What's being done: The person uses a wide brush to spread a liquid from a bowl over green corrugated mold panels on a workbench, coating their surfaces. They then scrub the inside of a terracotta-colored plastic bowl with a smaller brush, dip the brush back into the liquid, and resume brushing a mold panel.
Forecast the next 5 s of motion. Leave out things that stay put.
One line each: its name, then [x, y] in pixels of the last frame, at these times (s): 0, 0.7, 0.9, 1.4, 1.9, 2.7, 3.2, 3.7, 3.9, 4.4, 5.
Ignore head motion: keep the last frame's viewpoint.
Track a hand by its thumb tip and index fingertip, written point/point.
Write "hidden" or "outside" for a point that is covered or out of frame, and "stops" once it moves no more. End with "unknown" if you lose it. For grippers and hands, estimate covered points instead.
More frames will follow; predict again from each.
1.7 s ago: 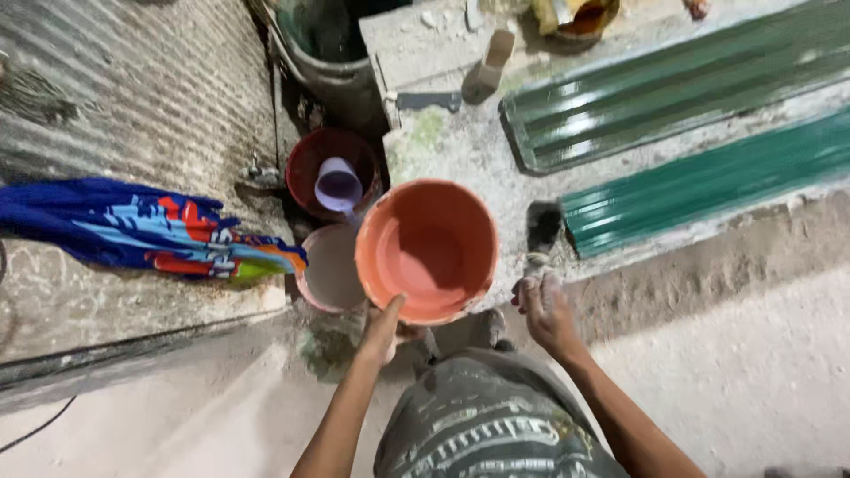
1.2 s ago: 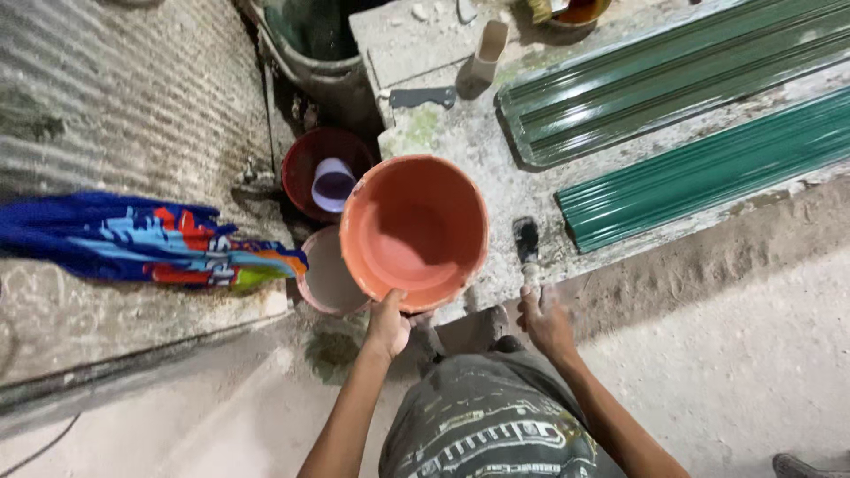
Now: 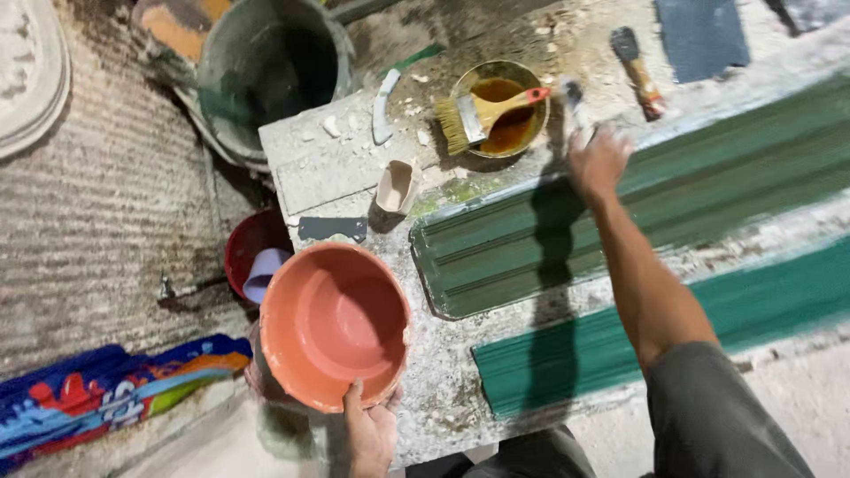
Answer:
terracotta-colored plastic bowl: [335, 327] [352, 323] [359, 327] [364, 321] [367, 333] [401, 441] [399, 421] [399, 435] [397, 439] [383, 442] [389, 422]
wide paintbrush with red-tipped handle: [486, 114] [480, 112] [507, 89] [522, 77] [385, 376] [419, 422] [404, 436] [381, 444] [405, 457] [430, 460] outside
left hand: [354, 385]/[366, 367] [372, 379]/[372, 361] [378, 383]/[377, 364] [379, 387]/[383, 370] [350, 393]/[365, 392] [341, 439]/[338, 389] [337, 421]/[340, 370] [339, 459]/[331, 407] outside/[342, 447] outside/[323, 464] outside/[323, 434]
right hand: [575, 135]/[599, 132] [482, 106]/[482, 118] [500, 97]/[515, 100] [515, 85]/[530, 71] [413, 365]/[411, 351] [411, 377]/[405, 375] [397, 402]/[401, 387] [380, 417]/[377, 412] [404, 403]/[405, 396] [415, 442]/[420, 433] [423, 472]/[428, 458]

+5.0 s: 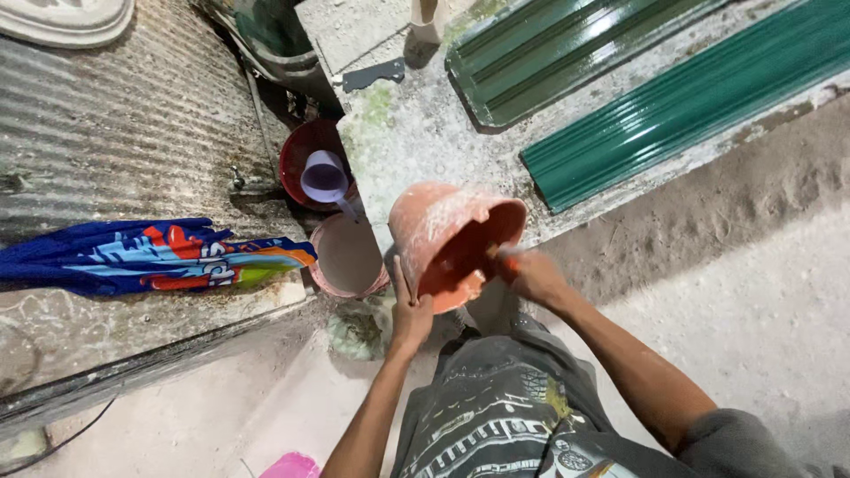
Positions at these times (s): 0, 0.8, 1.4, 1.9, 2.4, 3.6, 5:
terracotta-colored plastic bowl: [454, 246] [431, 269] [441, 238] [456, 240] [449, 252] [449, 249] [430, 259]
wide paintbrush with red-tipped handle: [499, 260] [486, 274] [476, 284] [463, 276] hidden [458, 265] [466, 276]
left hand: [428, 299]/[394, 265] [425, 328]/[389, 307] [421, 289]/[416, 292] [435, 291]/[393, 267] [452, 320]/[447, 313] [424, 294]/[385, 266] [420, 311]/[378, 296]
right hand: [494, 277]/[497, 266] [465, 253]/[467, 247] [488, 275]/[485, 268] [473, 274]/[461, 269] [472, 247]/[473, 241] [456, 261]/[452, 252] [480, 296]/[465, 281]

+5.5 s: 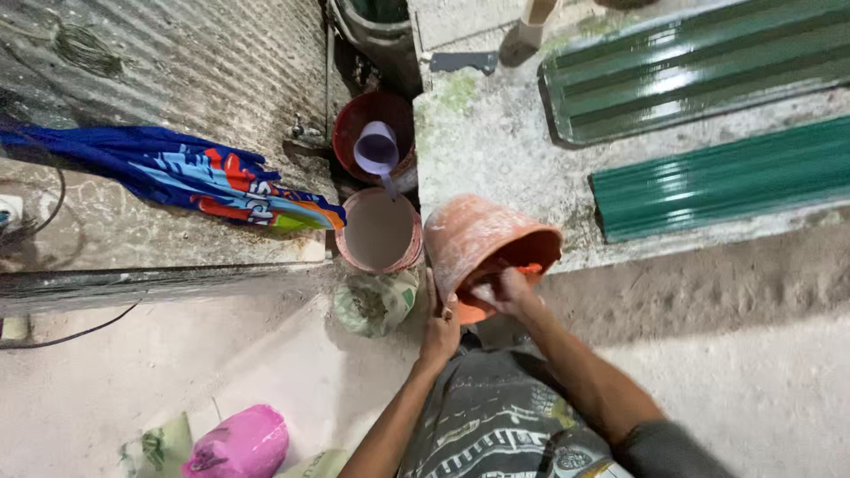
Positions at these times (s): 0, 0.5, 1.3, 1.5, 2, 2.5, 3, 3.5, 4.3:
terracotta-colored plastic bowl: [489, 255] [488, 247] [470, 250] [480, 246] [484, 243] [471, 218] [425, 167] [443, 158] [427, 190]
wide paintbrush with red-tipped handle: [505, 276] [504, 290] [481, 280] [499, 251] [533, 247] [508, 282] [579, 258] [678, 178] outside
left hand: [455, 294]/[427, 267] [457, 296]/[431, 274] [448, 286]/[406, 259] [460, 284]/[425, 259] [462, 294]/[460, 307] [433, 266]/[431, 268] [411, 210]/[424, 217] [454, 259]/[461, 240] [559, 167]/[549, 175]
right hand: [491, 255]/[488, 237] [499, 276]/[491, 276] [490, 293]/[478, 276] [475, 246]/[477, 222] [514, 256]/[514, 249] [511, 284]/[509, 279] [583, 265]/[592, 250] [681, 184]/[685, 185] outside

